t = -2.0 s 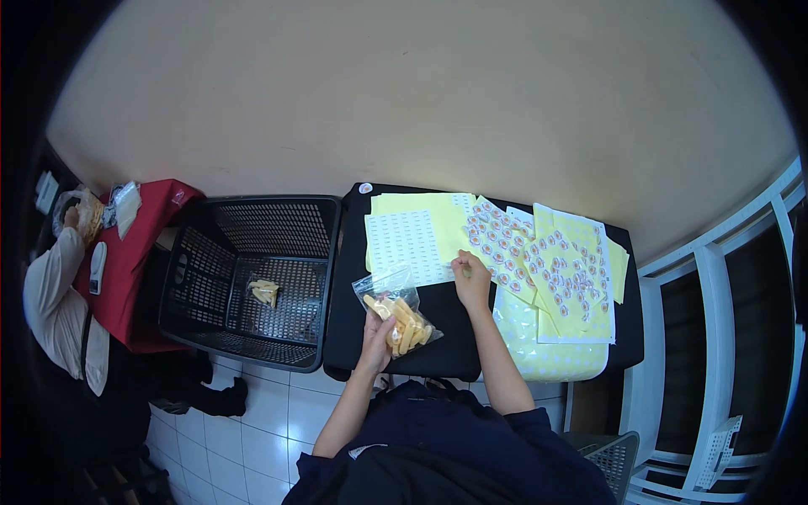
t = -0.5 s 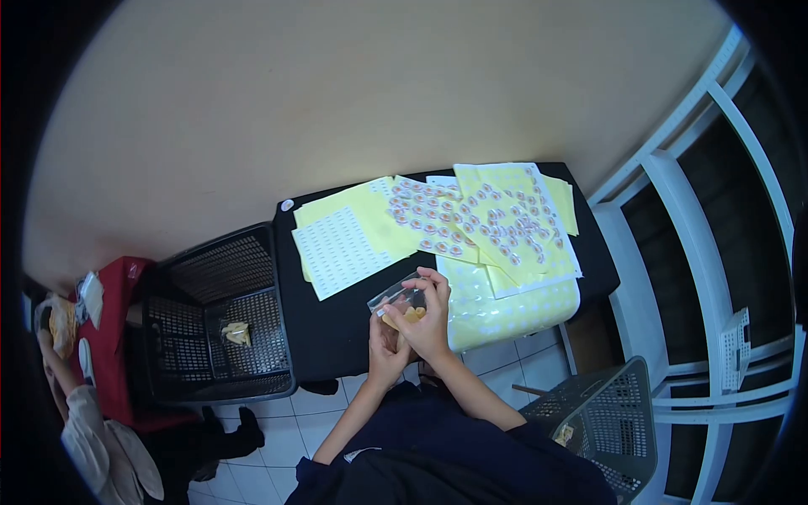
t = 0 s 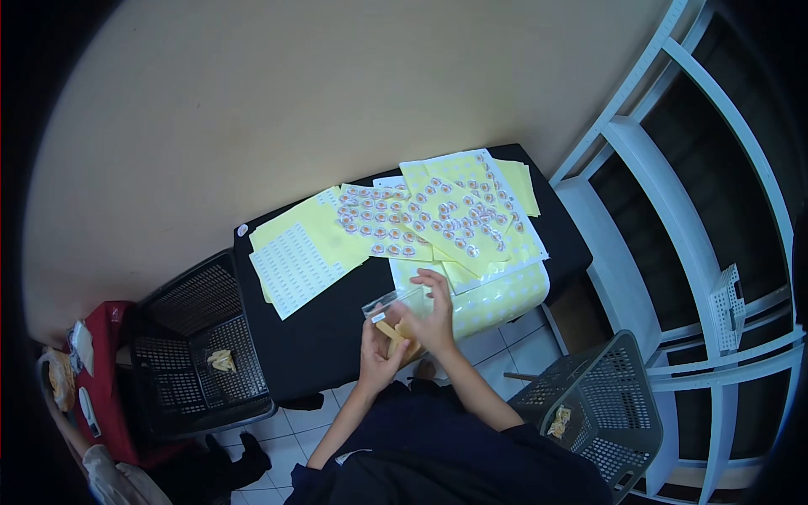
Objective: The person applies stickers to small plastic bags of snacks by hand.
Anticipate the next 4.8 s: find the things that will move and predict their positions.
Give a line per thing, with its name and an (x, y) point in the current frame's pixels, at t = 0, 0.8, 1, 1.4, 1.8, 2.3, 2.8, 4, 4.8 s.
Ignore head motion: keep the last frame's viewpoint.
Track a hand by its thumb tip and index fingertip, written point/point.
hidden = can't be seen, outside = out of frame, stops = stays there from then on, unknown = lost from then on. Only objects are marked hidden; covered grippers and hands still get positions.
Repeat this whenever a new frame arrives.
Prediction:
clear zip bag of yellow snack sticks: (394, 319) (375, 318) (375, 318) (376, 318) (420, 306) (444, 257) (442, 258) (440, 259) (420, 258)
left hand: (407, 341)/(382, 305) (380, 327)/(356, 301) (381, 327)/(358, 301) (380, 328)/(358, 301) (418, 315)/(407, 276) (433, 254)/(441, 245) (433, 254)/(436, 243) (432, 256)/(437, 247) (418, 257)/(411, 241)
right hand: (403, 302)/(419, 280) (485, 214)/(482, 206) (483, 214)/(482, 209) (470, 227)/(470, 223) (471, 224)/(471, 223) (470, 222)/(470, 221) (469, 217)/(469, 218) (473, 205)/(473, 207) (474, 213)/(475, 213)

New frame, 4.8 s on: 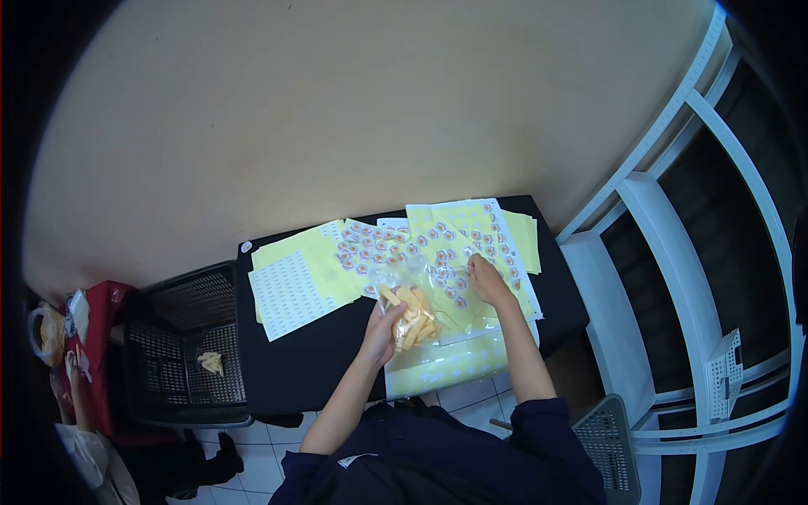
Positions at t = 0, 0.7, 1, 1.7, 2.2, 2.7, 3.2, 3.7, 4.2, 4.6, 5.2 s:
clear zip bag of yellow snack sticks: (408, 307) (330, 312) (316, 317) (319, 328) (327, 324) (325, 328) (324, 334) (324, 338) (368, 361) (432, 411) (571, 489)
round white and pink sticker: (471, 258) (338, 330) (320, 336) (323, 341) (325, 332) (327, 338) (329, 345) (328, 352) (368, 373) (427, 422) hidden
left hand: (404, 306)/(402, 288) (351, 350)/(325, 294) (337, 355)/(311, 299) (335, 365)/(321, 310) (319, 328)/(322, 304) (329, 344)/(319, 305) (330, 350)/(323, 313) (321, 344)/(324, 318) (367, 357)/(374, 342) (431, 409)/(439, 390) (484, 454)/(488, 438)
right hand: (471, 266)/(472, 266) (355, 338)/(347, 331) (339, 347)/(327, 339) (347, 355)/(327, 340) (341, 363)/(329, 340) (335, 366)/(323, 327) (336, 355)/(337, 320) (334, 359)/(337, 325) (374, 386)/(390, 361) (426, 435)/(457, 414) (567, 496)/(574, 495)

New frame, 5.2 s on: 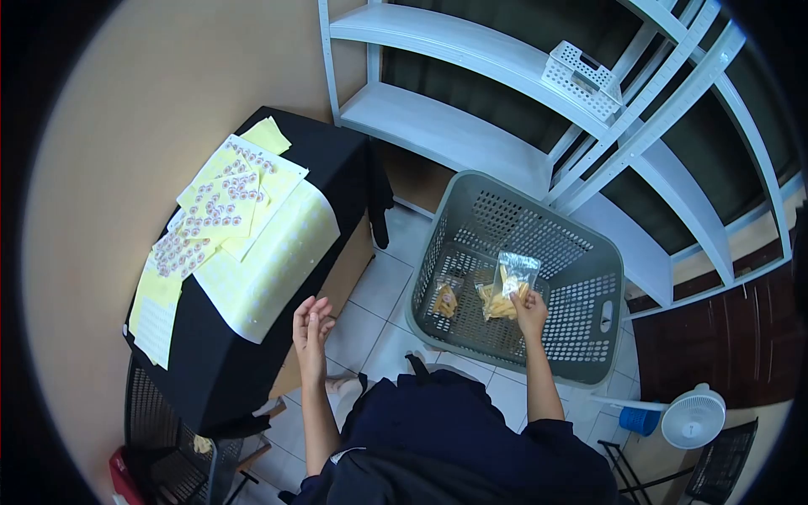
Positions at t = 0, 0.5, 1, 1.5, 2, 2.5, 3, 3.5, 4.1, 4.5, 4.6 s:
clear zip bag of yellow snack sticks: (510, 285) (506, 326) hidden hidden hidden hidden hidden hidden hidden hidden hidden
clear zip bag of yellow snack tubes: (202, 444) (202, 444) (202, 444) (202, 444) (202, 444) (203, 444) (177, 446) (125, 419) (136, 370) (129, 364) (129, 371)
left hand: (312, 313)/(312, 298) (296, 362)/(293, 350) (275, 398)/(255, 392) (209, 472)/(198, 471) (179, 447)/(183, 452) (195, 434)/(212, 460) (179, 438)/(178, 450) (130, 408)/(119, 431) (126, 366)/(115, 359) (122, 358)/(111, 350) (118, 362)/(107, 354)
right hand: (512, 295)/(521, 290) (511, 318)/(529, 318) (405, 244)/(412, 230) unknown

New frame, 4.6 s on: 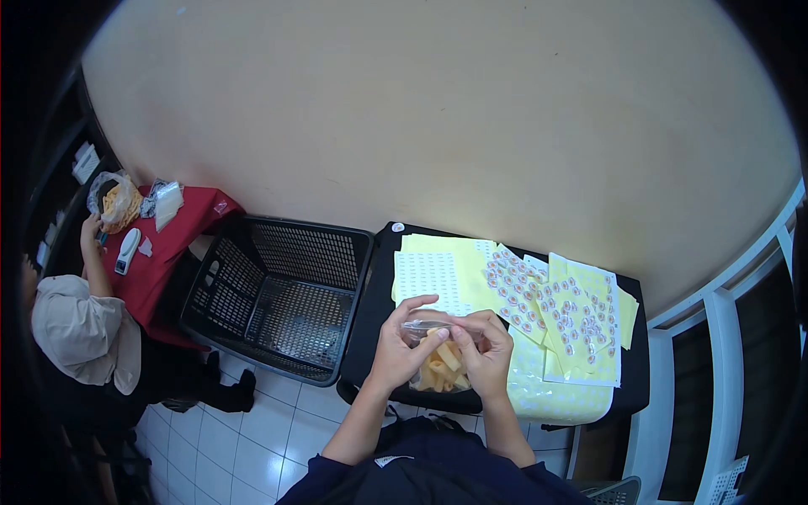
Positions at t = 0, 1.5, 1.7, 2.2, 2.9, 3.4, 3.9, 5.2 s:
clear zip bag of yellow snack tubes: (441, 356) (411, 332) (410, 333) (412, 338) (413, 338) (407, 341) (407, 340) (425, 340)
left hand: (444, 336)/(437, 302) (394, 300)/(406, 299) (392, 299)/(405, 302) (395, 303)/(405, 303) (410, 315)/(405, 304) (403, 316)/(395, 295) (406, 315)/(396, 286) (423, 314)/(402, 277)
right hand: (454, 331)/(454, 322) (418, 308)/(446, 272) (420, 306)/(448, 272) (424, 311)/(442, 275) (422, 313)/(430, 292) (415, 316)/(417, 309) (415, 316)/(418, 308) (440, 314)/(441, 309)

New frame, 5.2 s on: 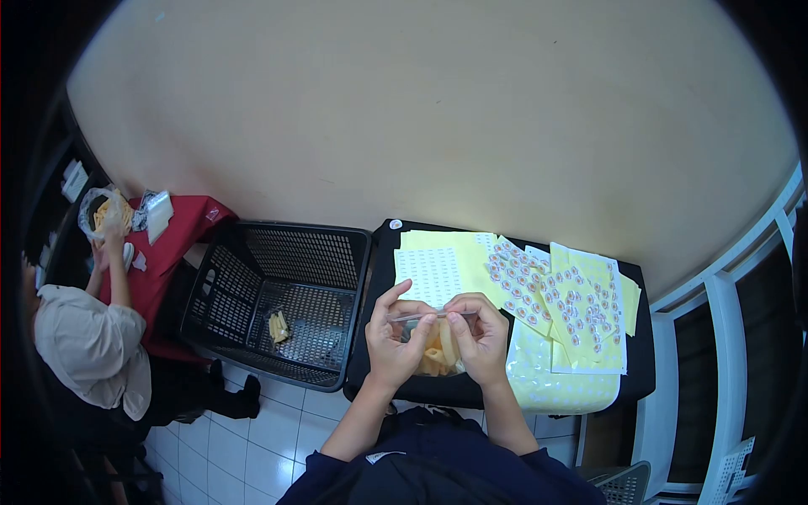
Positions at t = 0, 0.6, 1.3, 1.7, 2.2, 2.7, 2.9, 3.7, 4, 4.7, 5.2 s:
clear zip bag of yellow snack tubes: (436, 345) (441, 350) (498, 364) (506, 360) (511, 354) (508, 369) (506, 369) (508, 383) (499, 381) (455, 354) (455, 354)
left hand: (432, 318)/(408, 280) (437, 323)/(414, 286) (498, 339)/(483, 295) (493, 329)/(494, 325) (502, 337)/(500, 335) (505, 348)/(508, 342) (503, 349)/(505, 344) (515, 367)/(513, 359) (499, 388)/(494, 376) (443, 333)/(464, 337) unknown
right hand: (450, 317)/(450, 312) (466, 322)/(465, 316) (525, 342)/(524, 338) (547, 342)/(544, 339) (530, 354)/(541, 344) (529, 354)/(532, 355) (520, 355)/(524, 352) (525, 363)/(528, 365) (536, 356)/(536, 352) (589, 329)/(594, 321) (571, 332)/(579, 326)

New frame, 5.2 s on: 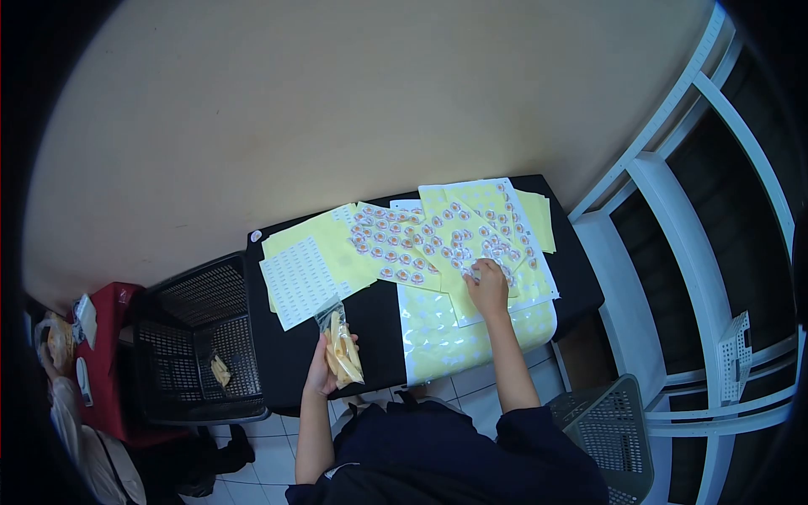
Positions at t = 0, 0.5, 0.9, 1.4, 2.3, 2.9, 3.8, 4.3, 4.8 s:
clear zip bag of yellow snack tubes: (341, 346) (342, 346) (344, 345) (329, 332) (306, 338) (299, 342) (300, 345) (288, 359) (299, 359)
round white and pink sticker: hidden (470, 267) (463, 276) (471, 263) (297, 344) (305, 348) (303, 348) (292, 363) (300, 360)
right hand: (469, 276)/(476, 267) (472, 270)/(473, 270) (466, 271)/(469, 273) (465, 266)/(469, 267) (305, 340)/(307, 333) (305, 355)/(307, 337) (301, 353)/(305, 305) (294, 374)/(292, 322) (341, 294)/(350, 276)

